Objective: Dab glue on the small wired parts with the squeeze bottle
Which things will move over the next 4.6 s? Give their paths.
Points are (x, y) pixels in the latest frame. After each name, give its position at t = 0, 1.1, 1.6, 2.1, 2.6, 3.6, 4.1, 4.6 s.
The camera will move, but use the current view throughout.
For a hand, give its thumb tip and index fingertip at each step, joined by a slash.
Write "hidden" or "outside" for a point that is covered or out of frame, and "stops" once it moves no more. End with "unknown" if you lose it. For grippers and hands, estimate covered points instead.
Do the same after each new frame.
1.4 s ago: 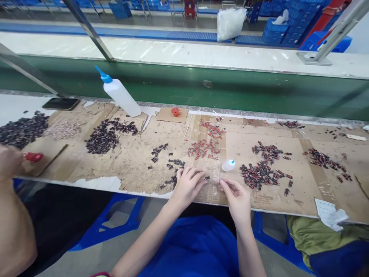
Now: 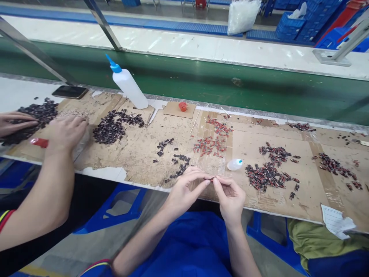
small squeeze bottle with teal tip: (235, 165) (235, 165) (236, 168) (245, 180) (233, 176) (232, 175) (242, 170) (234, 163)
small black plastic piece: (212, 179) (257, 180) hidden hidden hidden hidden hidden hidden
small red wired part: (213, 178) (258, 179) hidden hidden hidden hidden hidden hidden
left hand: (210, 181)/(213, 181) (201, 170)/(203, 169) (198, 165)/(206, 167) (206, 172)/(210, 173) (207, 173)/(210, 167) (207, 173)/(209, 168) (207, 174)/(209, 168) (200, 154)/(202, 156)
right hand: (214, 181)/(213, 182) (257, 184)/(257, 182) (228, 170)/(236, 167) (243, 177)/(242, 175) (229, 170)/(229, 175) (228, 170)/(227, 175) (237, 171)/(247, 172) (226, 166)/(249, 160)

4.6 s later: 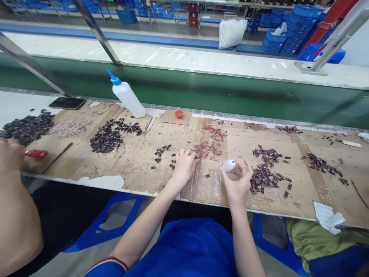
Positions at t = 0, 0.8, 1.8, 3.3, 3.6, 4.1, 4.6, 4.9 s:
small squeeze bottle with teal tip: (229, 165) (228, 165) (228, 165) (228, 165) (231, 164) (251, 179) (239, 183) (236, 183)
left hand: (197, 159)/(199, 161) (205, 175)/(209, 172) (207, 179)/(212, 180) (185, 162)/(186, 163) (187, 162)/(188, 165) (210, 182)/(214, 184) (209, 182)/(214, 180) (210, 181)/(213, 180)
right hand: (222, 168)/(243, 161) (219, 177)/(215, 175) (214, 180)/(213, 178) (233, 171)/(243, 164) (225, 167)/(232, 166) (254, 176)/(249, 174) (237, 178)/(235, 181) (232, 179)/(230, 182)

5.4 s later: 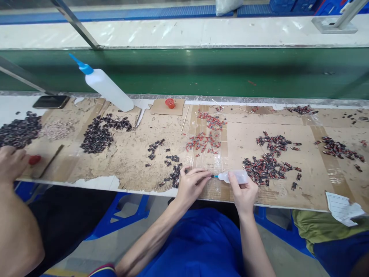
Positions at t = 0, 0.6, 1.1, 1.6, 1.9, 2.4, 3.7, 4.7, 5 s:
small squeeze bottle with teal tip: (235, 177) (234, 176) (246, 173) (233, 163) stops
left hand: (209, 175)/(211, 176) (209, 175)/(210, 176) (207, 174)/(209, 174) (194, 154)/(197, 156) (209, 170)/(213, 174) (207, 174)/(211, 176) (209, 181)/(212, 180) (176, 156)/(178, 156) (178, 158)/(179, 163)
right hand: (229, 173)/(228, 178) (229, 172)/(228, 176) (239, 172)/(245, 170) (225, 168)/(244, 167) (217, 179)/(218, 175) (220, 179)/(217, 178) (214, 181)/(211, 181) (257, 174)/(264, 167) (227, 166)/(233, 159)

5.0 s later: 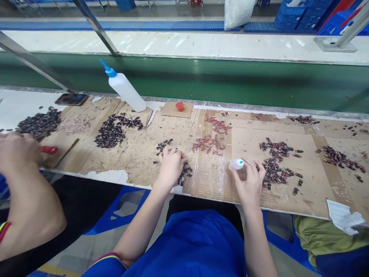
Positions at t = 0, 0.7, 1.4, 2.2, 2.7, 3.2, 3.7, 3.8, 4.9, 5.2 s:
small squeeze bottle with teal tip: (236, 165) (257, 179) (235, 180) (234, 179) (252, 176) (237, 159) stops
small red wired part: hidden hidden hidden hidden hidden hidden (208, 163) (218, 171) (217, 178) (219, 178)
left hand: (184, 158)/(185, 162) (206, 177)/(213, 180) (208, 177)/(212, 177) (207, 177)/(211, 177) (208, 177)/(212, 176) (193, 152)/(191, 152) (203, 160)/(206, 163) (211, 168)/(213, 172) (214, 176)/(216, 180) (214, 180)/(218, 179)
right hand: (231, 168)/(237, 162) (258, 178)/(254, 173) (230, 176)/(232, 178) (229, 175)/(232, 177) (250, 175)/(253, 175) (230, 159)/(240, 158) (219, 177)/(225, 170) (218, 175)/(219, 171) (217, 179)/(215, 178) (219, 181)/(217, 178)

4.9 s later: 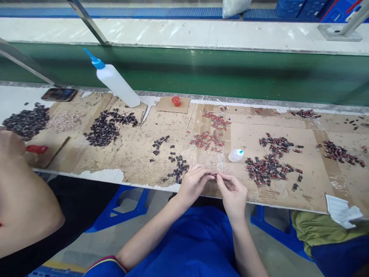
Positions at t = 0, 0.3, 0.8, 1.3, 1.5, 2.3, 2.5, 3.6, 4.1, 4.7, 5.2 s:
small squeeze bottle with teal tip: (236, 155) (236, 155) (236, 155) (236, 155) (236, 155) (246, 169) (249, 174) (235, 175) (236, 174) (249, 172) (237, 163)
small black plastic piece: (214, 176) (216, 175) (215, 177) (228, 171) hidden hidden hidden hidden hidden hidden hidden
small red wired part: (216, 175) (218, 175) (216, 176) (231, 171) hidden hidden hidden hidden hidden hidden hidden
small black plastic piece: hidden hidden hidden hidden hidden (210, 166) (213, 173) stops
left hand: (213, 174)/(216, 177) (213, 178)/(217, 177) (216, 179)/(215, 178) (205, 169)/(206, 166) (182, 156)/(180, 156) (207, 166)/(207, 170) (209, 171)/(210, 171) (213, 172)/(213, 173) (213, 171)/(212, 173) (213, 172)/(212, 174) (219, 151)/(221, 154)
right hand: (216, 176)/(214, 176) (218, 178)/(217, 176) (218, 179)/(216, 177) (233, 176)/(231, 173) (257, 170)/(259, 165) (240, 169)/(243, 166) (246, 172)/(247, 168) (228, 172)/(229, 176) (231, 170)/(231, 174) (243, 170)/(246, 168) (229, 166)/(250, 159)

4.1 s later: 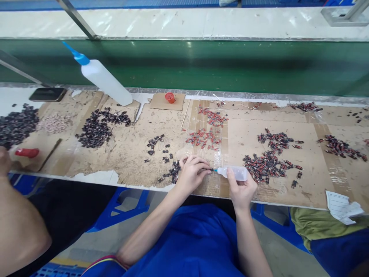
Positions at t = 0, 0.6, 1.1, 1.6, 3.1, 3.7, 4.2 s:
small squeeze bottle with teal tip: (234, 173) (247, 171) (234, 161) stops
small black plastic piece: (212, 170) (211, 170) (211, 170) hidden (209, 174) (225, 182) hidden
small red wired part: hidden hidden hidden (214, 178) (210, 175) (228, 181) hidden
left hand: (210, 169)/(210, 172) (210, 170)/(209, 173) (216, 149)/(218, 152) (207, 179)/(213, 182) (206, 178)/(209, 177) (219, 184)/(220, 175) (179, 157)/(181, 162)
right hand: (227, 169)/(228, 173) (240, 169)/(244, 166) (226, 165)/(248, 156) (213, 184)/(214, 179) (211, 179)/(209, 177) (230, 185)/(228, 180) (227, 164)/(234, 156)

